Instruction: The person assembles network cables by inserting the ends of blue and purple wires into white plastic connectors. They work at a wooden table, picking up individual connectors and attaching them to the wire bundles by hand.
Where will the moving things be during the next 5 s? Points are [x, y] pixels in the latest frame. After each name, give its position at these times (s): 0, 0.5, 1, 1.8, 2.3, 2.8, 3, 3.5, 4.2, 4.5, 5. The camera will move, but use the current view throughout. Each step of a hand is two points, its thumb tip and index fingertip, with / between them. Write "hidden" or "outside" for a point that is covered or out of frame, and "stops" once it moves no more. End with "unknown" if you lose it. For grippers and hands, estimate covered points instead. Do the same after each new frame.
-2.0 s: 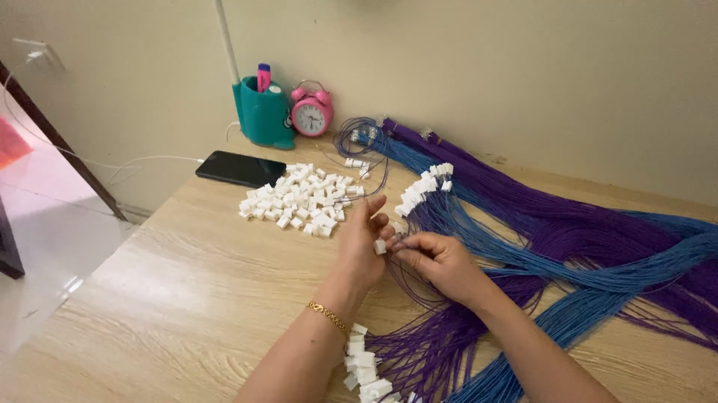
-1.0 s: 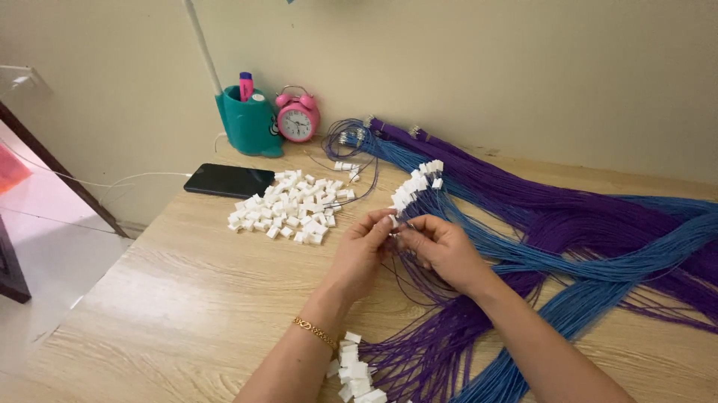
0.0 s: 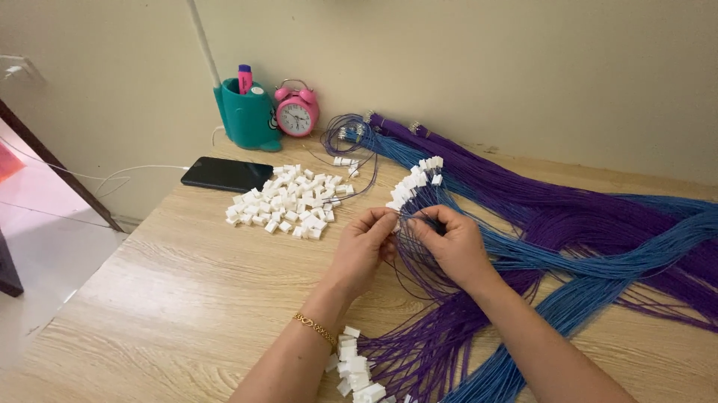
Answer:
left hand: [395, 217]/[398, 217] [387, 209]/[392, 208] [387, 209]/[390, 212] [395, 214]/[393, 217] [396, 215]/[394, 215] [398, 218]/[394, 215] [398, 218]/[397, 215] [389, 218]/[381, 204] [395, 213]/[402, 216] [398, 216]/[403, 218] [389, 228]/[382, 196]
right hand: [414, 222]/[414, 218] [412, 230]/[418, 231] [415, 229]/[419, 231] [412, 228]/[417, 232] [412, 227]/[417, 230] [413, 227]/[418, 231] [413, 227]/[416, 230] [417, 213]/[417, 215] [412, 220]/[411, 215] [416, 219]/[414, 216] [414, 222]/[415, 220]

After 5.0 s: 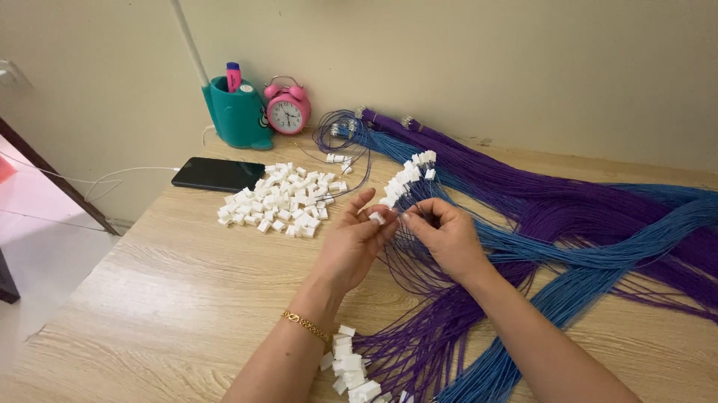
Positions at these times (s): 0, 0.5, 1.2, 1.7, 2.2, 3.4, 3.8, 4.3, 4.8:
white connector on purple wire: [377, 217] [384, 205] [387, 207] [387, 211] stops
left hand: [381, 225]/[374, 193] [379, 210]/[377, 199] [384, 208]/[381, 204] [379, 207]/[381, 207] [383, 214]/[381, 208] [385, 213]/[383, 207] stops

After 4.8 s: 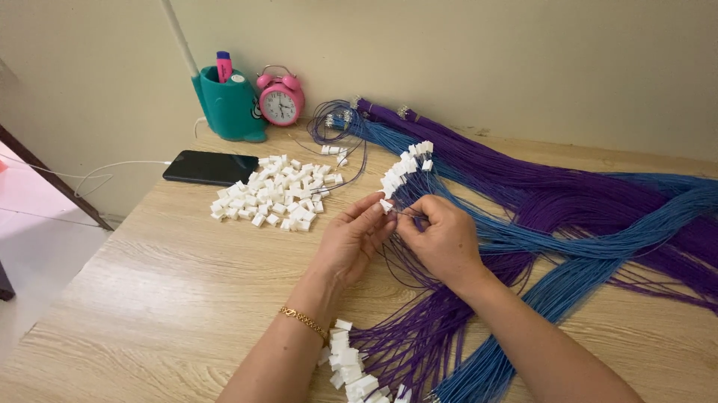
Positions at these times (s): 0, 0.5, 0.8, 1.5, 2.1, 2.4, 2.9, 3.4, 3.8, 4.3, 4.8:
white connector on purple wire: hidden hidden hidden hidden hidden hidden hidden [350, 269] [359, 212] [377, 204] [379, 208]
few blue wire strands: [409, 214] [409, 212] [405, 201] [399, 203] [408, 204] [410, 203] [419, 202] [418, 200] [409, 206] [404, 210] [408, 213]
left hand: [380, 207]/[382, 195] [384, 209]/[385, 199] [371, 204]/[369, 193] [384, 205]/[385, 203] [383, 218]/[380, 209] [408, 322]/[392, 309] [399, 321]/[387, 311] [366, 285]/[368, 267] [375, 218]/[371, 206] [371, 198]/[385, 197] [372, 201]/[385, 204]
right hand: [406, 216]/[407, 221] [401, 213]/[406, 220] [407, 202]/[403, 208] [401, 207]/[398, 203] [405, 206]/[406, 206] [406, 205]/[407, 206] [411, 205]/[411, 204] [410, 205]/[411, 202] [404, 209]/[404, 206] [396, 212]/[397, 211] [400, 216]/[404, 213]

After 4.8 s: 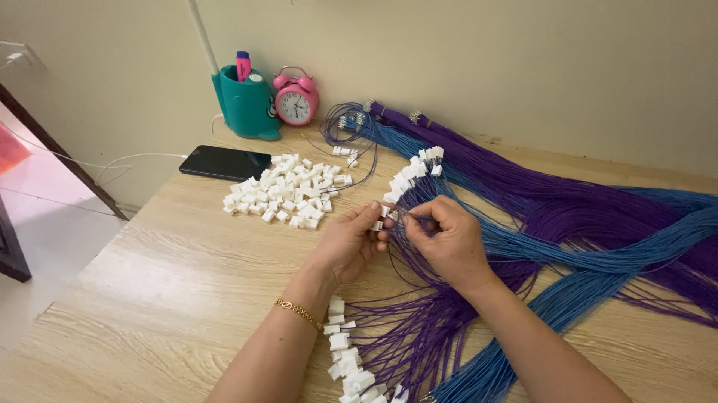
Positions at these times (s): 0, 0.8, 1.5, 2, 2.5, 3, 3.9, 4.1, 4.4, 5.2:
few blue wire strands: [414, 216] [416, 220] [416, 219] [416, 218] [407, 204] [402, 211] [402, 205] [415, 208] [400, 211] [412, 214]
left hand: [379, 203]/[392, 207] [383, 205]/[394, 210] [388, 208]/[397, 211] [396, 208]/[403, 213] [376, 205]/[376, 200] [390, 209]/[393, 203] [383, 205]/[385, 207] [386, 207]/[386, 208] [391, 213]/[392, 211] [376, 210]/[385, 193]
right hand: [406, 219]/[410, 217] [409, 220]/[410, 218] [410, 220]/[409, 221] [412, 218]/[412, 221] [411, 204]/[404, 208] [408, 215]/[399, 212] [412, 210]/[408, 207] [437, 189]/[429, 190] [402, 218]/[403, 214] [407, 219]/[409, 216]

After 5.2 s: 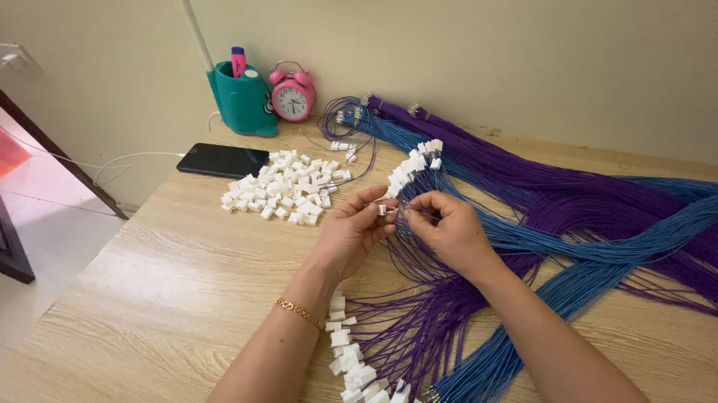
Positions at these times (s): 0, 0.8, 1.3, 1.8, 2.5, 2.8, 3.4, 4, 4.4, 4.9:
white connector on purple wire: [381, 209] [392, 216] [394, 217] [396, 216] hidden hidden hidden hidden hidden hidden
white connector on purple wire: hidden hidden hidden hidden [316, 298] [317, 295] [318, 290] [343, 224] [381, 207] [381, 210]
few blue wire strands: [413, 208] [414, 216] [413, 217] [413, 216] [398, 228] [400, 229] [395, 231] [400, 224] [409, 207] [407, 211]
left hand: [376, 206]/[385, 188] [384, 210]/[389, 193] [390, 211]/[390, 194] [394, 214]/[392, 202] [370, 205]/[365, 179] [353, 289]/[347, 272] [314, 294]/[318, 284] [341, 234]/[351, 219] [386, 216]/[384, 194] [384, 219]/[388, 200]
right hand: [408, 214]/[410, 211] [408, 219]/[409, 215] [405, 219]/[409, 216] [405, 218]/[408, 215] [405, 233]/[396, 228] [409, 226]/[404, 227] [405, 237]/[401, 235] [407, 226]/[400, 226] [413, 210]/[411, 209] [407, 215]/[409, 217]

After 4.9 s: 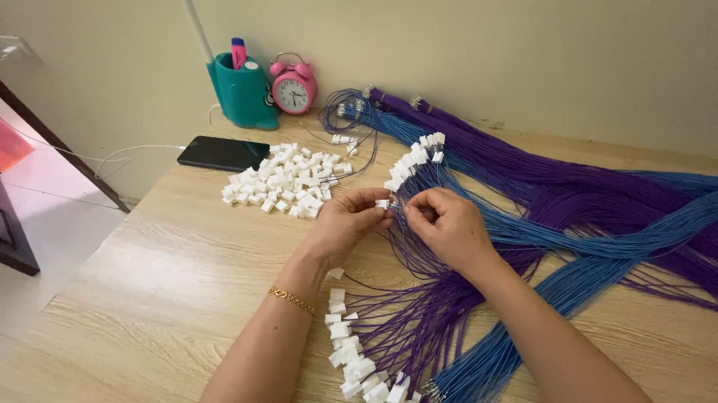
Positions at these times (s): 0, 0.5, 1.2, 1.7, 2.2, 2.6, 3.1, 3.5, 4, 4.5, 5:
small bunch of blue wires: hidden hidden hidden hidden hidden hidden [492, 356] [485, 374] [485, 311] [455, 208] [420, 219]
left hand: [386, 213]/[389, 193] [382, 210]/[386, 192] [383, 211]/[388, 195] [387, 214]/[391, 197] [395, 218]/[397, 200] [392, 213]/[393, 196] [386, 209]/[383, 185] [386, 214]/[388, 192] [381, 208]/[384, 192] [408, 219]/[412, 209] [335, 286]/[342, 254]
right hand: [409, 209]/[410, 210] [414, 206]/[413, 212] [416, 206]/[415, 213] [415, 206]/[417, 215] [411, 209]/[411, 218] [412, 206]/[416, 208] [479, 374]/[474, 348] [487, 388]/[487, 367] [489, 320]/[484, 325] [452, 217]/[452, 230] [420, 229]/[423, 232]

